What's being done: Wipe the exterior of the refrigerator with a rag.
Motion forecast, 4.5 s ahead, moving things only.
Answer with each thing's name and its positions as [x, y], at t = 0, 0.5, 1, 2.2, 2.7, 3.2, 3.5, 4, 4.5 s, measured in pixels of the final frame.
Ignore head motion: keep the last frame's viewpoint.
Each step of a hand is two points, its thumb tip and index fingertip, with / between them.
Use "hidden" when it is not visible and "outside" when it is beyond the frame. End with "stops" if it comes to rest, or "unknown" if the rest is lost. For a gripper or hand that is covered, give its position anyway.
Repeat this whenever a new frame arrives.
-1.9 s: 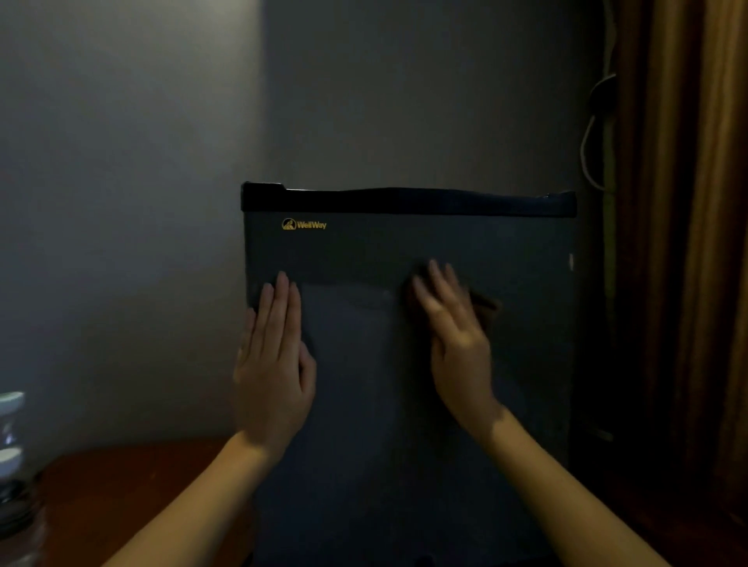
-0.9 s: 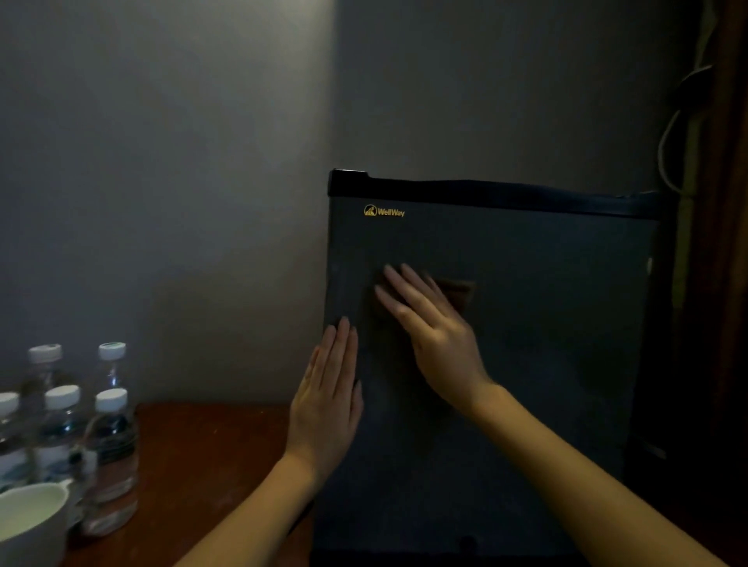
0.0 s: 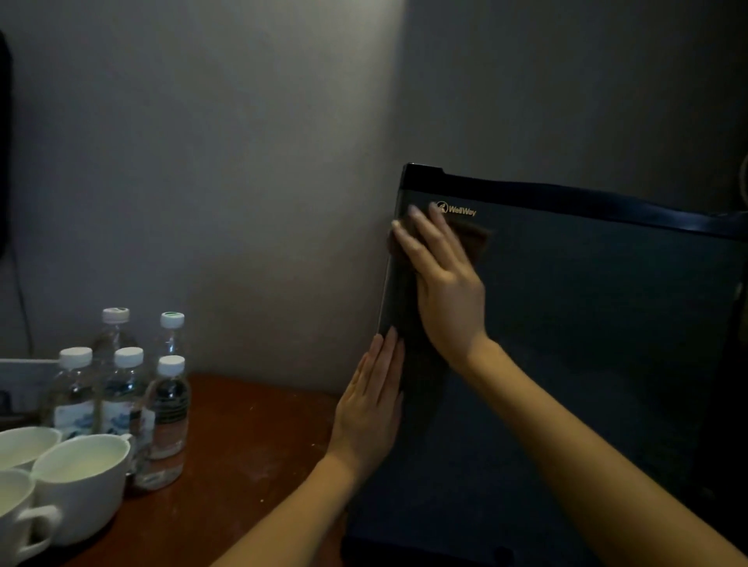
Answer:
brown rag: [439, 246] [424, 294] [452, 295] [571, 445] [598, 451] [627, 474] [665, 360] [705, 379] [701, 416]
left hand: [398, 390]/[395, 336] [401, 450]/[387, 388] [393, 465]/[391, 399] [424, 467]/[409, 404] [429, 470]/[412, 405] [439, 475]/[408, 406] [445, 477]/[410, 407] stops
right hand: [420, 258]/[402, 224] [405, 311]/[387, 278] [435, 313]/[417, 278] [574, 454]/[534, 417] [598, 458]/[565, 419] [620, 490]/[594, 439] [640, 375]/[643, 325] [681, 390]/[692, 347] [682, 436]/[706, 388]

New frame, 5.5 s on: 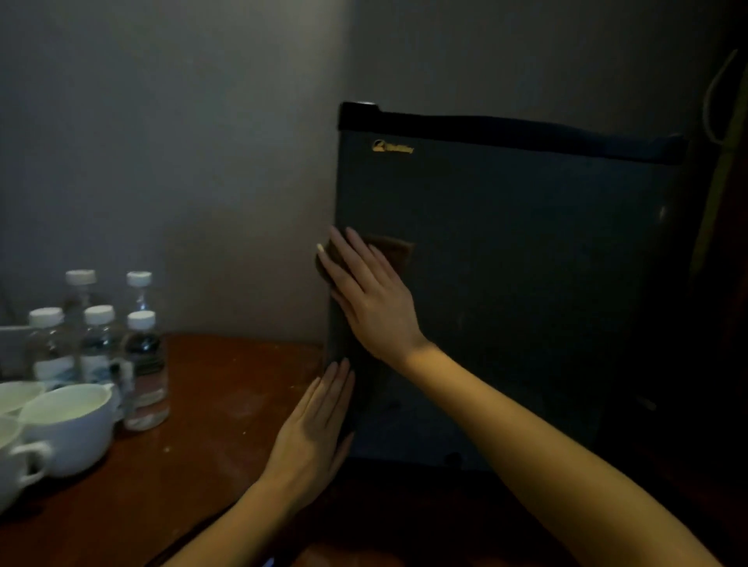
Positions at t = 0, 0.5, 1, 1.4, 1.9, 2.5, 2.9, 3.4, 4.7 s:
brown rag: [363, 261] [399, 280] [406, 338] [381, 379] [387, 359] [389, 404] [365, 446] [422, 412] [395, 418]
left hand: [356, 429]/[347, 370] [345, 459]/[327, 400] [347, 471]/[323, 403] [345, 472]/[327, 406] [228, 472]/[236, 419] [307, 483]/[303, 418] [313, 484]/[309, 416] [409, 433]/[402, 419] [334, 475]/[314, 414]
right hand: [337, 286]/[328, 247] [383, 297]/[364, 264] [397, 361]/[369, 336] [378, 410]/[348, 387] [388, 375]/[362, 355] [391, 435]/[363, 428] [362, 481]/[336, 477] [403, 395]/[432, 373] [393, 425]/[364, 420]

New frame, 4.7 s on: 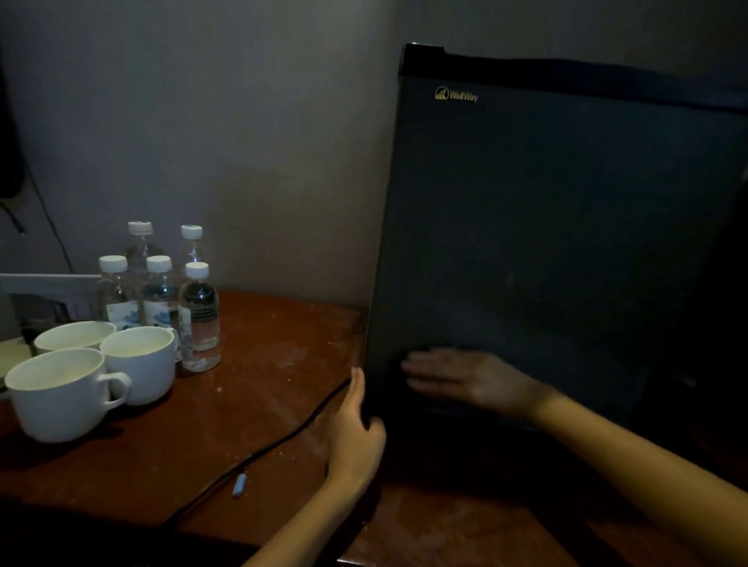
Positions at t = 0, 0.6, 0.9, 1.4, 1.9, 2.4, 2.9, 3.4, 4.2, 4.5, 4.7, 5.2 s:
brown rag: [437, 372] [477, 377] [431, 371] [452, 333] [504, 310] [536, 328] [574, 310] [543, 376] [600, 401] [613, 314] [605, 428] [628, 423]
left hand: [376, 421]/[358, 365] [409, 438]/[402, 366] [401, 440]/[392, 369] [401, 437]/[393, 370] [422, 424]/[411, 363] [419, 425]/[410, 363] [419, 426]/[409, 362] [416, 433]/[414, 361] [418, 423]/[408, 361] [414, 434]/[409, 363] stops
right hand: [435, 378]/[407, 372] [479, 386]/[447, 380] [434, 383]/[411, 367] [452, 349]/[430, 327] [513, 324]/[494, 294] [556, 340]/[530, 309] [588, 323]/[565, 289] [546, 383]/[513, 364] [603, 410]/[572, 384] [627, 324]/[608, 292] [617, 445]/[581, 417] [632, 441]/[599, 410]

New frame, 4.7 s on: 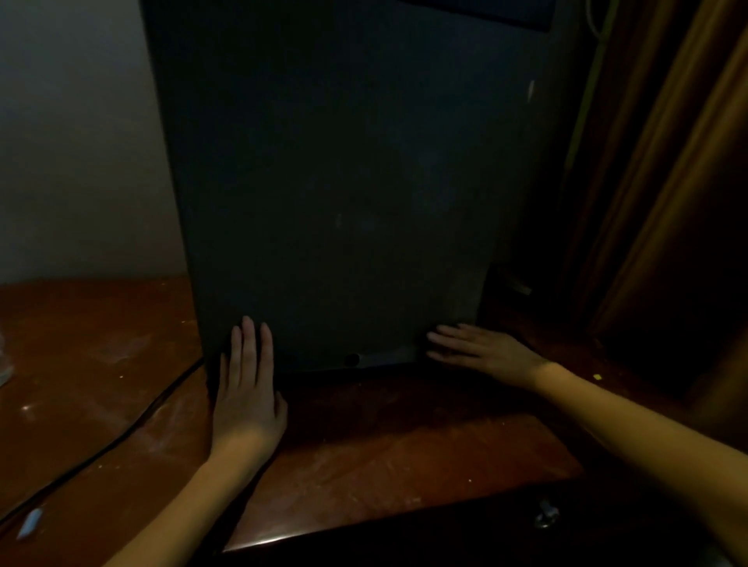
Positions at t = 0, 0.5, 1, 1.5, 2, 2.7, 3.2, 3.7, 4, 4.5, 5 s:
brown rag: [451, 346] [468, 337] [349, 363] [517, 50] [497, 97] [449, 272] [482, 85] [413, 365] [417, 207] [401, 201] [372, 284]
left hand: [278, 398]/[257, 328] [279, 399]/[257, 328] [274, 404]/[257, 329] [314, 289]/[308, 203] [472, 144]/[493, 85] [424, 273]/[418, 287] [443, 108]/[454, 95] [390, 375]/[396, 362] [387, 222]/[380, 230] [369, 216]/[370, 224] [346, 297]/[341, 306]
right hand: [464, 358]/[429, 342] [473, 352]/[444, 332] [351, 388]/[318, 386] [518, 81]/[506, 40] [514, 113]/[504, 75] [473, 284]/[448, 271] [495, 116]/[481, 71] [436, 385]/[410, 381] [445, 222]/[420, 210] [426, 220]/[404, 201] [397, 297]/[371, 288]

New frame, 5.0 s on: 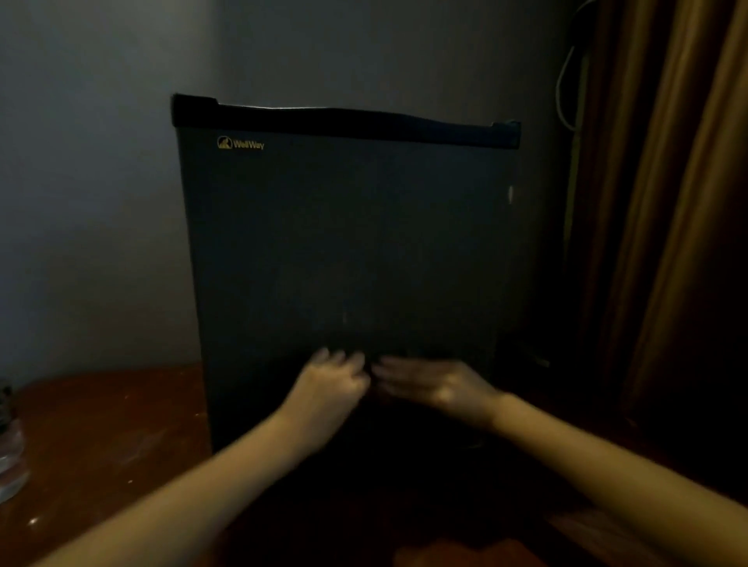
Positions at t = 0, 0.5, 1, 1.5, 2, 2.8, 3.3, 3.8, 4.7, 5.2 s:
brown rag: [379, 376] [355, 210] [341, 411] [313, 208] [301, 422] [245, 478] [303, 337] [510, 199] [324, 196] [220, 176]
left hand: [353, 393]/[349, 400] [333, 231]/[335, 227] [323, 420]/[324, 425] [284, 202]/[289, 201] [283, 439]/[291, 444] [228, 485]/[239, 481] [301, 378]/[308, 345] [192, 213]/[157, 161] [170, 195]/[177, 164] [147, 201]/[160, 178]
right hand: [404, 389]/[379, 379] [383, 231]/[363, 206] [366, 426]/[341, 414] [335, 222]/[315, 190] [329, 430]/[300, 425] [260, 505]/[241, 481] [285, 342]/[306, 318] [493, 181]/[528, 168] [260, 204]/[277, 146] [178, 195]/[167, 128]

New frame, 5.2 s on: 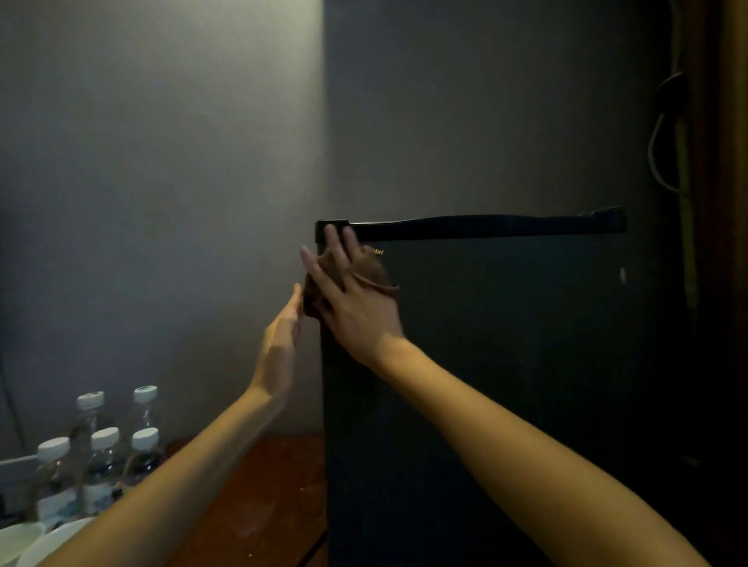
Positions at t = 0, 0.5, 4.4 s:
brown rag: [348, 278] [548, 287] [576, 553]
left hand: [298, 304]/[302, 282] [295, 320]/[314, 295] [339, 497]/[331, 480]
right hand: [317, 296]/[313, 246] [507, 270]/[553, 240] [567, 537]/[528, 505]

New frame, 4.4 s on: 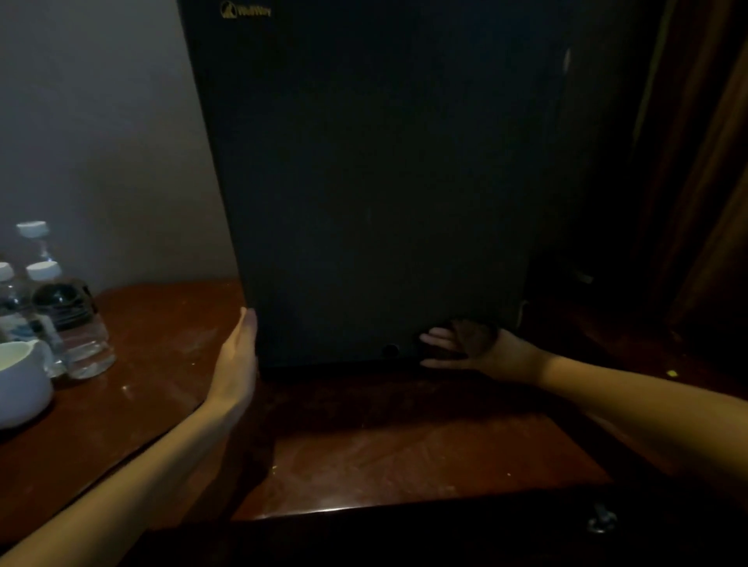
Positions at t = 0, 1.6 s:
brown rag: [470, 339] [521, 101]
right hand: [465, 329]/[438, 309] [521, 111]/[574, 55]

